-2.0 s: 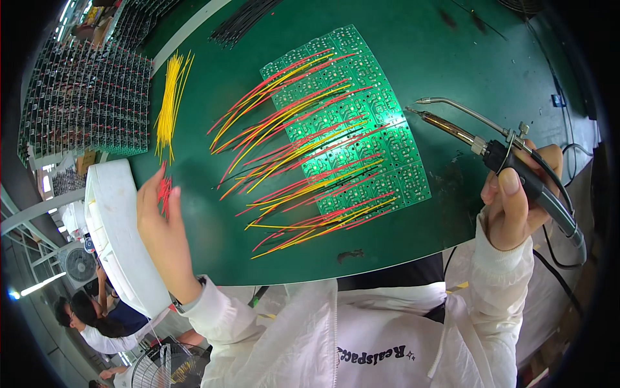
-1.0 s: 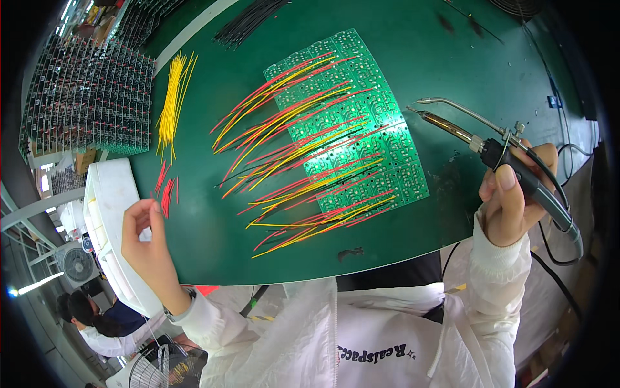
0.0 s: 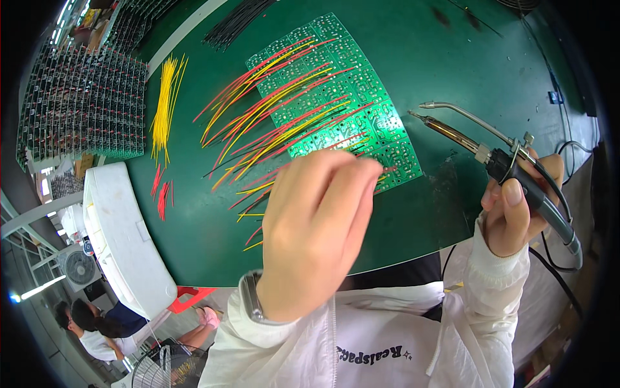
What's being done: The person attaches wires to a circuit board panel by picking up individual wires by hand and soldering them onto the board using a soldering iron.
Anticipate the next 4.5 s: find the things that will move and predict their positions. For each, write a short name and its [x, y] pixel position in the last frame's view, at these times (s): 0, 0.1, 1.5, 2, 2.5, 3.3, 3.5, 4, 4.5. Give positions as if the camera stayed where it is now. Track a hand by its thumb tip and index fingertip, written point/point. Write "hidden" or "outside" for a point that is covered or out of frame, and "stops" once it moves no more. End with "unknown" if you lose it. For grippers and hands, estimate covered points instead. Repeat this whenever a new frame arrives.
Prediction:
soldering iron with feed tube: [500, 165] [499, 168] [486, 178] [485, 178] [484, 178] [494, 169] stops
short red wire: [387, 171] [382, 153] hidden hidden hidden [368, 148] stops
left hand: [359, 183]/[367, 171] [359, 162]/[364, 152] unknown
right hand: [510, 183]/[523, 172] [510, 186]/[523, 174] [491, 195]/[509, 177] [489, 197]/[508, 180] [491, 199]/[510, 179] [508, 185]/[519, 178] [505, 182]/[517, 177] [504, 174]/[516, 175] [502, 175]/[516, 175]

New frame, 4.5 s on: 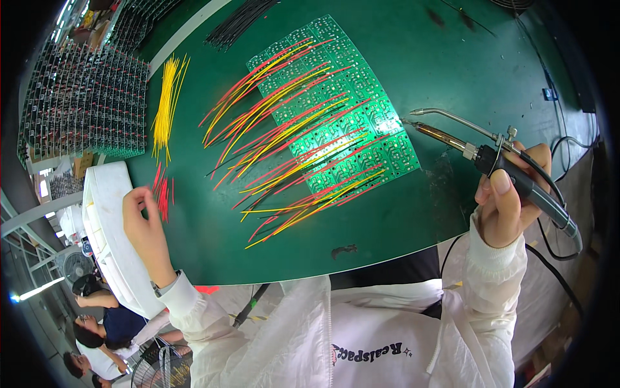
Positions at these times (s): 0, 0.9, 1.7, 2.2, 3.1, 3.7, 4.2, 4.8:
soldering iron with feed tube: [487, 159] [499, 189] [495, 204] [491, 204] [491, 205] [498, 200] [503, 193] [473, 54]
short red wire: [153, 190] [393, 172] [393, 175] [392, 177] [393, 177] [394, 177] [394, 176] [373, 188]
left hand: [152, 195]/[152, 194] [375, 187]/[380, 178] unknown
right hand: [497, 167]/[511, 168] [510, 207]/[525, 191] [499, 221]/[521, 203] [496, 222]/[517, 204] [496, 222]/[518, 204] [512, 212]/[520, 193] [517, 207]/[520, 191] [491, 53]/[495, 62]

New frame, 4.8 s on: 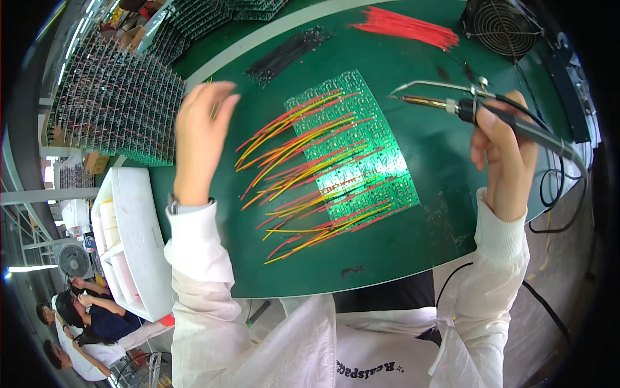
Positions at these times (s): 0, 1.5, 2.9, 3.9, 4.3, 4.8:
soldering iron with feed tube: [469, 111] [436, 58] [441, 81] [439, 79] [445, 75] [451, 73]
black wire: hidden [364, 87] hidden hidden [368, 88] [352, 96]
left hand: [228, 97]/[226, 87] [352, 91]/[351, 83] unknown
right hand: [482, 110]/[486, 115] [443, 58]/[452, 59] [452, 83]/[455, 81] [451, 80]/[452, 73] [460, 76]/[456, 69] [466, 72]/[469, 72]

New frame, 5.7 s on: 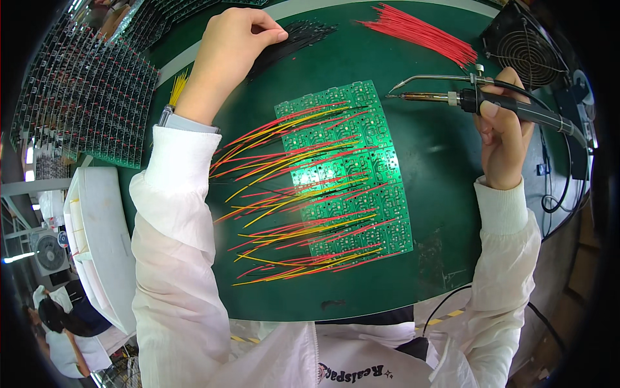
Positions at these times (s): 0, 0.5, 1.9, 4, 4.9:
soldering iron with feed tube: [470, 100] [470, 102] [476, 133] [470, 137] [473, 138]
black wire: [290, 37] [271, 31] [375, 139] [382, 139] [384, 139]
left hand: [281, 36]/[274, 32] [266, 26]/[266, 25] [353, 148]/[359, 139] [356, 149]/[364, 140] [355, 150]/[365, 143]
right hand: [487, 107]/[488, 98] [485, 108]/[483, 96] [494, 132]/[496, 129] [489, 139]/[483, 125] [489, 139]/[485, 125]

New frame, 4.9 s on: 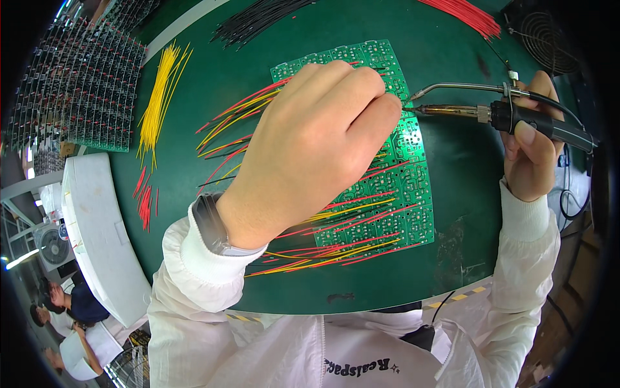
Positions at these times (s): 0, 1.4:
soldering iron with feed tube: [503, 115] [507, 102]
black wire: [403, 109] [364, 114]
left hand: [368, 119]/[382, 111] [286, 0]/outside
right hand: [522, 119]/[515, 103] [528, 110]/[527, 101]

